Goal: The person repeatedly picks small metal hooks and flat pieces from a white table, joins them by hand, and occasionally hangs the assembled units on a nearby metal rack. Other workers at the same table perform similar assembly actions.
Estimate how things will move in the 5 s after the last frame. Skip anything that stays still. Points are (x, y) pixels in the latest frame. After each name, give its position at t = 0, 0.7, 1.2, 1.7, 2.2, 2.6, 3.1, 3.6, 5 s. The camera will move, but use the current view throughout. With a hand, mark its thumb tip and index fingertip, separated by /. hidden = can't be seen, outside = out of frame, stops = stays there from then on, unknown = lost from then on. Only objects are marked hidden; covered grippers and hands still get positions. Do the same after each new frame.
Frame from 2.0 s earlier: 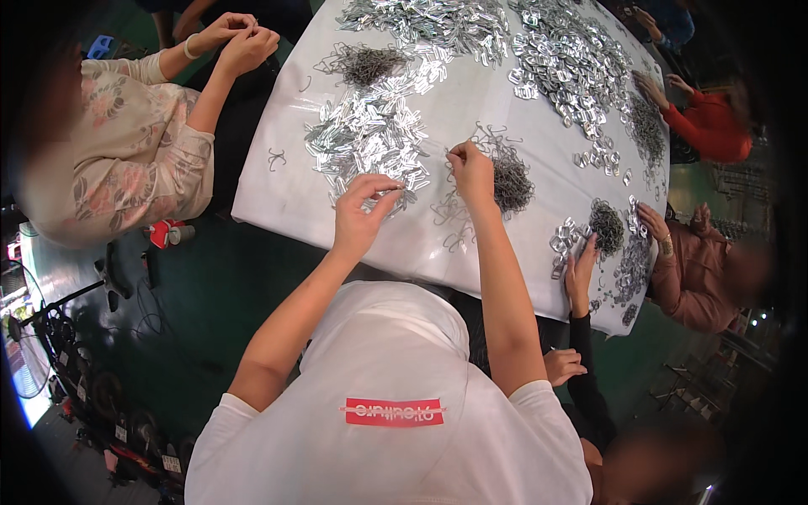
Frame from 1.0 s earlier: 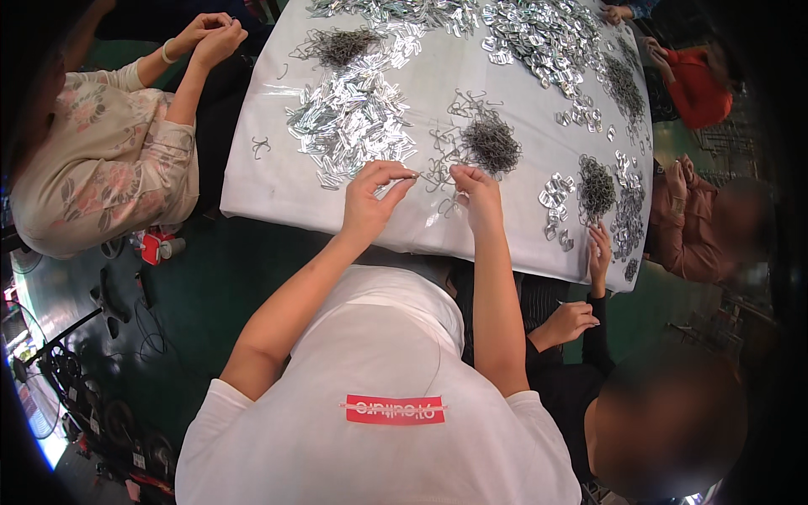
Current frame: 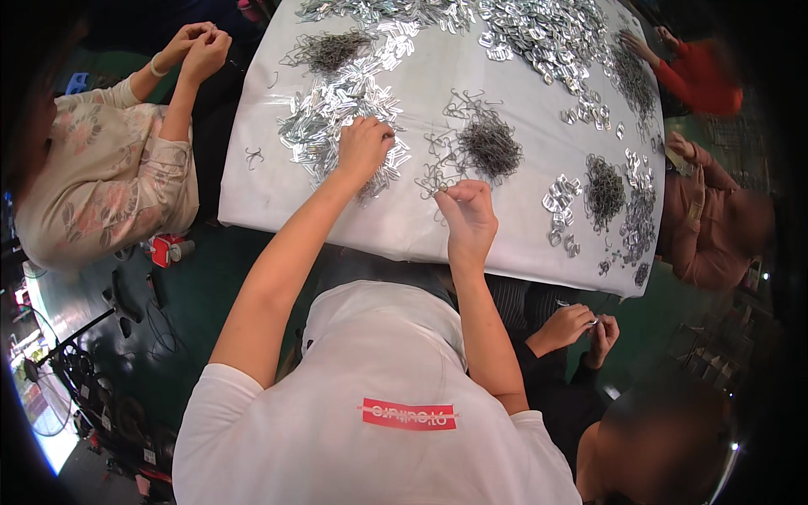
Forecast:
linked metal hook and plate assembly: (437, 193) (405, 264) (366, 286) (357, 276) (351, 274) (349, 280) (355, 292) (366, 286) (360, 277)
flat shiny metal piece: hidden (395, 182) (367, 276) (357, 280) hidden hidden hidden hidden hidden
small wire hook: hidden hidden hidden hidden (431, 177) (423, 202) (363, 285) (374, 289) hidden
left hand: (390, 140)/(390, 137) (393, 192)/(397, 183) (363, 281)/(367, 271) (350, 284)/(352, 275) (346, 278)/(347, 271) (343, 285)/(346, 277) (346, 295)/(343, 278) (343, 252)/(342, 238) (351, 278)/(355, 268)
right hand: (437, 196)/(444, 195) (407, 267)/(413, 266) (367, 289)/(372, 286) (414, 223)/(420, 218) (428, 177)/(430, 180) (429, 198)/(428, 197) (363, 289)/(365, 287) (370, 292)/(374, 292) (358, 285)/(363, 282)

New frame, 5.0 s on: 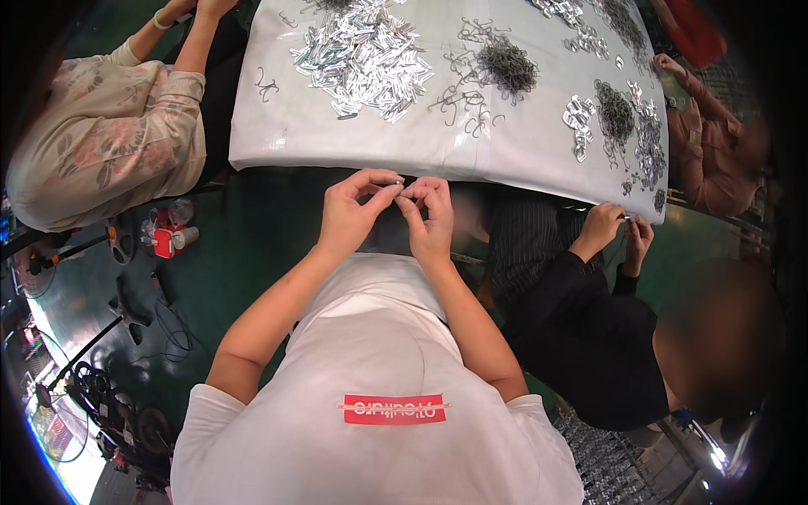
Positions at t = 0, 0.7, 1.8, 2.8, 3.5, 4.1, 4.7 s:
small wire hook: hidden (470, 101) (408, 198) hidden hidden hidden hidden
flat shiny metal piece: hidden hidden hidden (355, 117) (393, 186) (401, 192) (400, 191)
small wire hook: hidden hidden hidden hidden hidden (461, 92) (446, 152)
left hand: (390, 190)/(394, 179) (402, 201)/(403, 190) (392, 209)/(389, 188) (358, 126)/(355, 119) (389, 192)/(390, 182) (395, 199)/(397, 190) (395, 198)/(398, 188)
right hand: (399, 198)/(403, 194) (475, 100)/(476, 97) (407, 205)/(409, 202) (392, 198)/(396, 194) (409, 190)/(412, 183) (462, 89)/(468, 93) (449, 145)/(448, 144)

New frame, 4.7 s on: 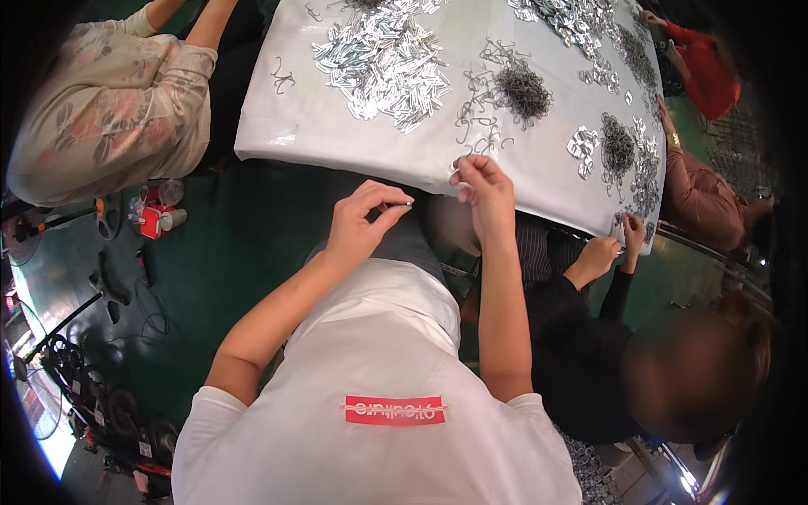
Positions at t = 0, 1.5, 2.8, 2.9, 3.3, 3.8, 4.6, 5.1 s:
flat shiny metal piece: hidden (395, 125) (410, 203) (410, 202) (411, 204) hidden hidden hidden
small wire hook: hidden hidden (481, 118) (480, 123) (484, 124) (422, 206) hidden hidden
left hand: (403, 210)/(407, 200) (392, 131)/(392, 124) (406, 209)/(409, 200) (405, 208)/(408, 198) (407, 210)/(409, 199) (407, 215)/(413, 203) (396, 121)/(395, 114) (405, 128)/(410, 118)
right hand: (461, 163)/(459, 162) (406, 213)/(411, 209) (483, 120)/(484, 120) (485, 123)/(486, 122) (483, 127)/(485, 124) (425, 212)/(428, 208) (415, 223)/(424, 221) (412, 219)/(418, 215)

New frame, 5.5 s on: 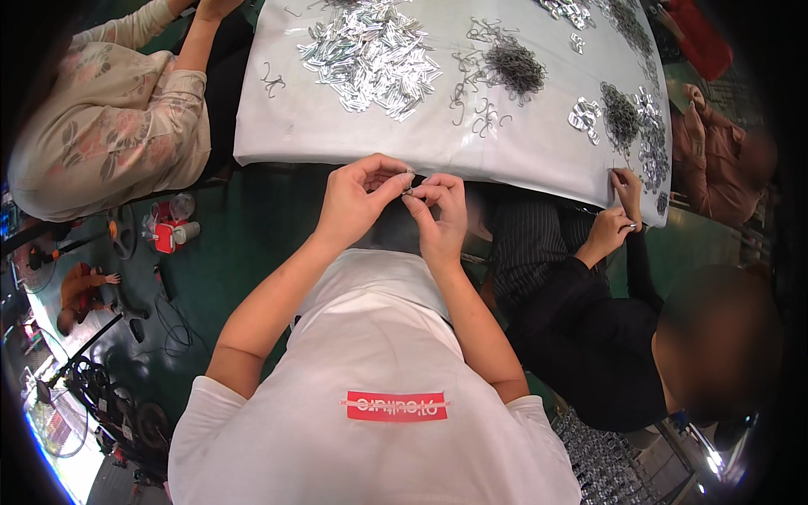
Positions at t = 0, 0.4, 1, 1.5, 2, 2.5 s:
right hand: (405, 199)/(414, 195) (404, 198)/(410, 194) (441, 160)/(446, 146) (489, 118)/(486, 109) (475, 102)/(479, 104) (471, 105)/(472, 101)

